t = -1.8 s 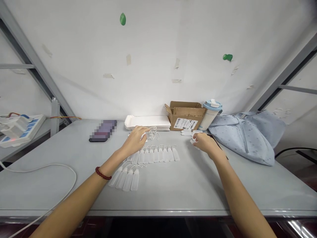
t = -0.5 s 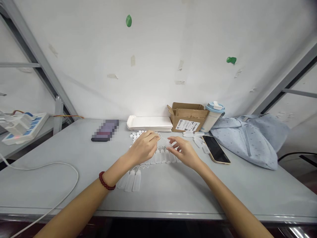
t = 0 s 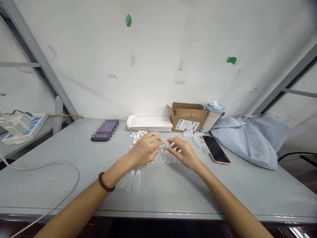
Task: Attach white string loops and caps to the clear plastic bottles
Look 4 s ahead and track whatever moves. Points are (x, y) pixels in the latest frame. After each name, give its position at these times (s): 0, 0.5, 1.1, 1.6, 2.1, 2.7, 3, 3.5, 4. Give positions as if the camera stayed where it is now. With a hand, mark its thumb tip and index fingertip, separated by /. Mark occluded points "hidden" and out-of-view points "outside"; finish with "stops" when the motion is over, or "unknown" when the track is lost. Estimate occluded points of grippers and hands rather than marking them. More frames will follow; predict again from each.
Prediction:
clear plastic bottle: (169, 145) (167, 147) (166, 147) (166, 147) (165, 149) (162, 160) (152, 185) (145, 184) (144, 184)
white string loop with cap: (163, 143) (162, 143) (161, 140) (161, 136) (161, 137) (161, 146) hidden hidden hidden
left hand: (158, 146)/(165, 145) (160, 147)/(164, 148) (163, 146)/(165, 148) (159, 143)/(162, 135) (168, 156)/(168, 145) (163, 168)/(166, 155) (151, 195)/(157, 178) (142, 192)/(149, 179) (140, 192)/(148, 177)
right hand: (167, 148)/(166, 144) (165, 149)/(166, 145) (163, 151)/(164, 143) (164, 149)/(165, 144) (164, 148)/(167, 144) (164, 148)/(164, 154) (155, 171)/(156, 179) (153, 179)/(149, 180) (151, 182)/(146, 179)

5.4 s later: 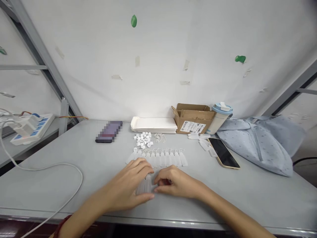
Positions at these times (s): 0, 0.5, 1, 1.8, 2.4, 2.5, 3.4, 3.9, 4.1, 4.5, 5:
clear plastic bottle: hidden (193, 136) (193, 136) (191, 137) (187, 139) (180, 142) (177, 148) (179, 149) (179, 149) (177, 149) (174, 152)
white string loop with cap: hidden hidden hidden (157, 137) (159, 134) (167, 134) (171, 142) (173, 142) stops
left hand: (151, 195)/(154, 178) (154, 142)/(159, 143) (152, 143)/(158, 144) (151, 144)/(158, 145) (153, 145)/(162, 132) (157, 148)/(168, 134) (166, 156)/(176, 144) (166, 158)/(179, 148) (166, 158)/(178, 148) (167, 159)/(180, 152) (170, 158)/(176, 145)
right hand: (155, 192)/(156, 191) (178, 142)/(181, 149) (195, 139)/(191, 134) (196, 142)/(189, 137) (183, 139)/(180, 134) (175, 143)/(174, 135) (172, 149)/(170, 142) (172, 149)/(172, 140) (171, 149)/(171, 141) (172, 148)/(173, 144) (173, 148)/(172, 144)

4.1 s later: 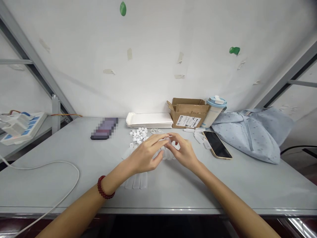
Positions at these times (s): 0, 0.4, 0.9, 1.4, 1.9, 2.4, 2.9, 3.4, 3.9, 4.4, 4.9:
clear plastic bottle: (173, 142) (172, 142) (169, 145) (166, 148) (159, 165) (152, 181) (151, 178) stops
white string loop with cap: (169, 136) (168, 133) (168, 134) (166, 137) (159, 152) (154, 165) (153, 163) (153, 163) (150, 165) stops
left hand: (161, 151)/(172, 142) (162, 152)/(174, 145) (165, 151)/(171, 138) (163, 151)/(169, 140) (157, 172)/(161, 156) (150, 190)/(155, 174) (147, 186)/(153, 172) (147, 187)/(153, 171) (150, 138)/(154, 136) (146, 135)/(155, 136) (145, 135)/(155, 134)
right hand: (166, 143)/(166, 135) (167, 142)/(168, 138) (167, 141)/(167, 138) (165, 144)/(164, 144) (158, 162)/(159, 164) (157, 179)/(160, 181) (156, 182)/(154, 179) (156, 182)/(153, 178) (179, 135)/(178, 138) (191, 134)/(187, 130) (191, 133)/(186, 130)

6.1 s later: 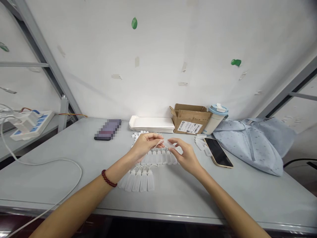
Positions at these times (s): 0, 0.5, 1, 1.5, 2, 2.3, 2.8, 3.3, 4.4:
clear plastic bottle: (172, 145) (170, 145) (170, 146) (170, 150) (170, 148) (171, 147) (167, 153) (159, 187) (156, 186)
white string loop with cap: (158, 143) (159, 141) (161, 142) (162, 144) (165, 140) (168, 137) (167, 144) hidden hidden
left hand: (164, 140)/(163, 139) (165, 140)/(164, 141) (167, 143)/(165, 144) (167, 143)/(163, 148) (167, 143)/(165, 148) (170, 153)/(171, 141) (167, 160)/(171, 149) (160, 203)/(163, 182) (156, 196)/(160, 180)
right hand: (170, 148)/(167, 142) (168, 148)/(168, 143) (169, 148)/(168, 143) (166, 152)/(164, 145) (170, 143)/(164, 144) (173, 141)/(166, 143) (168, 146)/(164, 151) (164, 192)/(170, 195) (162, 185)/(160, 181)

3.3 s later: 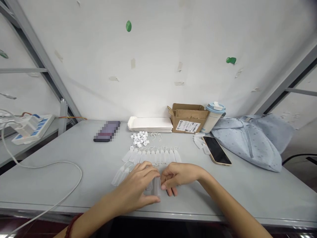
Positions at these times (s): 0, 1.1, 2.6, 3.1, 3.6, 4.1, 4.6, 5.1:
clear plastic bottle: hidden hidden (198, 142) (197, 141) (197, 140) (195, 141) (171, 144) (169, 147)
white string loop with cap: hidden hidden hidden hidden (159, 138) (150, 132) (158, 139) (160, 141)
left hand: (159, 202)/(162, 181) (154, 195)/(159, 180) (152, 192)/(159, 173) (153, 140)/(158, 139) (156, 137)/(160, 139) (146, 132)/(152, 130) (161, 141)/(161, 145) (166, 144)/(164, 144)
right hand: (162, 191)/(168, 193) (160, 184)/(159, 180) (161, 176)/(158, 169) (179, 141)/(178, 143) (198, 138)/(196, 135) (195, 145)/(195, 143) (170, 146)/(170, 143) (166, 148)/(166, 146)

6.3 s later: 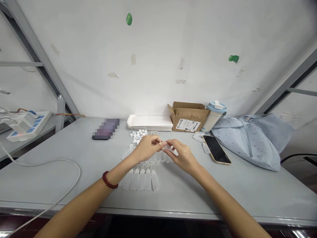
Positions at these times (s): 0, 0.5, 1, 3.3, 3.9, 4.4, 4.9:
clear plastic bottle: (169, 147) (169, 143) (169, 147) (160, 182) stops
clear plastic bottle: hidden hidden hidden (197, 137) (196, 138) (177, 135) (168, 146)
white string loop with cap: (161, 141) (167, 135) (169, 137) (158, 168) stops
white string loop with cap: hidden hidden hidden (154, 133) (149, 130) (158, 136) (160, 140)
left hand: (167, 143)/(163, 148) (165, 142)/(166, 146) (170, 152)/(173, 140) (149, 137)/(153, 140) (145, 131)/(154, 127) (159, 137)/(160, 138) (163, 140)/(165, 140)
right hand: (165, 150)/(164, 145) (168, 143)/(166, 141) (171, 142)/(166, 141) (199, 139)/(196, 136) (198, 141)/(193, 137) (176, 138)/(175, 134) (167, 148)/(163, 144)

